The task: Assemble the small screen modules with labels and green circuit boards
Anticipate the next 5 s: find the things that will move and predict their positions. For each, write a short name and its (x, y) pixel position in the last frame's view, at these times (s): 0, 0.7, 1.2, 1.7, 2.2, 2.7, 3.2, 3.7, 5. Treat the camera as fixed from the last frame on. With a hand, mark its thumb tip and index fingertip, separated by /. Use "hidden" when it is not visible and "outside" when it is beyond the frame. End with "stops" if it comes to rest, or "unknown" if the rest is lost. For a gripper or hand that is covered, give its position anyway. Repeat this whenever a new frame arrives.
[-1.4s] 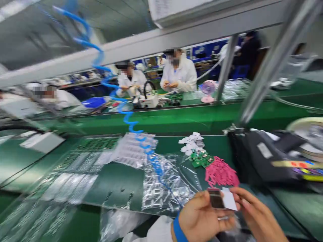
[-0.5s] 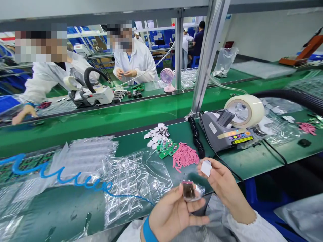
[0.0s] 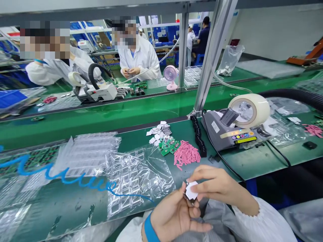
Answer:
small dark screen module in clear frame: (189, 194) (184, 201) (190, 195) (195, 196) (192, 189) (202, 191) (226, 198) (211, 180) (192, 193)
white backlight label: (192, 190) (186, 200) (192, 193) (198, 194) (194, 187) (201, 191) (224, 198) (211, 188) hidden
left hand: (185, 181)/(197, 196) (185, 193)/(193, 197) (189, 186)/(200, 190) (195, 186)/(204, 189) (189, 179)/(199, 184) (200, 182)/(206, 182) (222, 193)/(222, 186) (211, 180)/(209, 179) (188, 190)/(185, 199)
right hand: (198, 201)/(191, 196) (189, 211)/(184, 207) (193, 206)/(193, 208) (196, 209)/(201, 213) (192, 200)/(198, 203) (211, 195)/(204, 188) (233, 208)/(219, 191) (245, 143)/(237, 145) (183, 194)/(187, 194)

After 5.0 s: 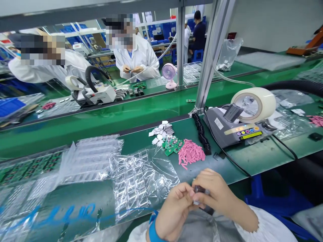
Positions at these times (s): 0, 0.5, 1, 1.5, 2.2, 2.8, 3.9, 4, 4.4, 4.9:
small dark screen module in clear frame: (200, 193) (163, 185) (151, 187) hidden hidden hidden hidden hidden hidden hidden
green circuit board: hidden hidden (176, 152) (168, 192) (177, 202) (176, 200) (182, 191) (188, 187) (196, 193) (195, 196)
left hand: (196, 190)/(194, 199) (162, 183)/(161, 185) (154, 190)/(152, 180) (181, 201)/(177, 187) (186, 210)/(183, 189) (190, 207)/(186, 190) (191, 208)/(186, 185) (190, 202)/(189, 182) (191, 195)/(204, 193) (191, 200)/(203, 196)
right hand: (192, 194)/(195, 193) (177, 145)/(178, 143) (175, 151)/(176, 147) (170, 207)/(170, 186) (200, 207)/(185, 199) (198, 201)/(183, 203) (198, 202)/(188, 200) (198, 206)/(190, 183) (193, 220)/(187, 176) (194, 225)/(186, 178)

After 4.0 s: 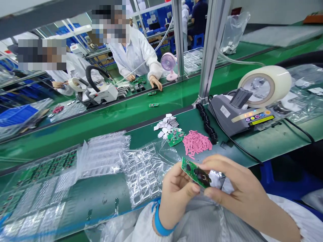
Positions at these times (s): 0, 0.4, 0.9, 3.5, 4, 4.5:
green circuit board: (196, 173) (204, 179) (203, 182) (144, 95) (125, 114) (125, 114)
plastic bag of clear frames: (145, 173) (145, 173) (145, 173) (145, 173) (145, 173) (159, 172)
left hand: (199, 187)/(197, 169) (200, 180)/(212, 178) (199, 186)/(212, 182) (148, 102)/(146, 101) (144, 117)/(143, 116) (157, 152)/(154, 151)
right hand: (207, 191)/(198, 170) (202, 204)/(194, 163) (204, 208)/(193, 166) unknown

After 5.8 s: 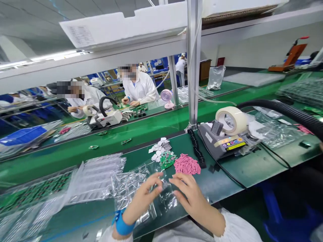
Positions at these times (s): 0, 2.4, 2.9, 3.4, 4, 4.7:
clear plastic frame: hidden (294, 203) (219, 205) (186, 222) (186, 218) (189, 223)
small dark glass screen: hidden hidden (226, 195) (192, 203) (190, 196) (193, 201)
left hand: (163, 185)/(161, 188) (299, 197)/(304, 205) (216, 206)/(224, 198) (184, 237)/(190, 218) (184, 236)/(189, 213) (185, 239)/(194, 215)

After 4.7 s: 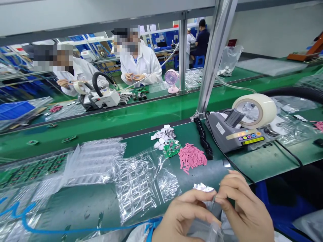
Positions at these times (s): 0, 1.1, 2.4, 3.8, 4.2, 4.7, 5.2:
clear plastic frame: (214, 233) (208, 233) (218, 241) (213, 241) (182, 199) (200, 216) (197, 227)
small dark glass screen: (215, 204) (211, 205) (217, 205) (214, 208) (188, 184) (200, 195) (214, 209)
left hand: outside/(220, 224) outside/(216, 221) outside/(224, 232) outside/(224, 224) (176, 198)/(187, 190) (195, 219)/(205, 205) (188, 221)/(209, 221)
right hand: (218, 196)/(220, 205) (220, 200)/(218, 203) (220, 201)/(220, 207) (218, 198)/(218, 207) (212, 199)/(213, 207) (205, 206)/(199, 194) (234, 235)/(214, 197)

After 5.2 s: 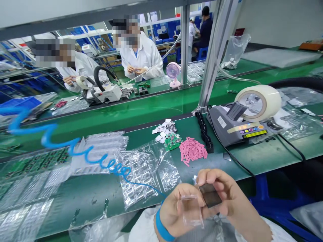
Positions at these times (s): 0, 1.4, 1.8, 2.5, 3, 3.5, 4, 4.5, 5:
clear plastic frame: (192, 210) (212, 232) (211, 230) (184, 187) (195, 187) (194, 189) (179, 171) (171, 185) (187, 188)
small dark glass screen: (210, 195) (212, 198) (212, 195) (200, 182) (209, 188) (196, 187) (179, 170) (171, 184) (187, 188)
left hand: (184, 204)/(204, 205) outside/(226, 228) outside/(224, 223) (176, 180)/(192, 183) (189, 185)/(200, 176) (194, 196)/(189, 183) (175, 171)/(177, 165) (165, 180)/(177, 173) (182, 182)/(194, 183)
right hand: (227, 217)/(210, 185) (220, 190)/(219, 198) (219, 190)/(216, 196) (212, 184)/(205, 170) (214, 194)/(212, 180) (201, 193)/(204, 186) (195, 171)/(194, 165) (186, 162)/(187, 166) (194, 174)/(192, 183)

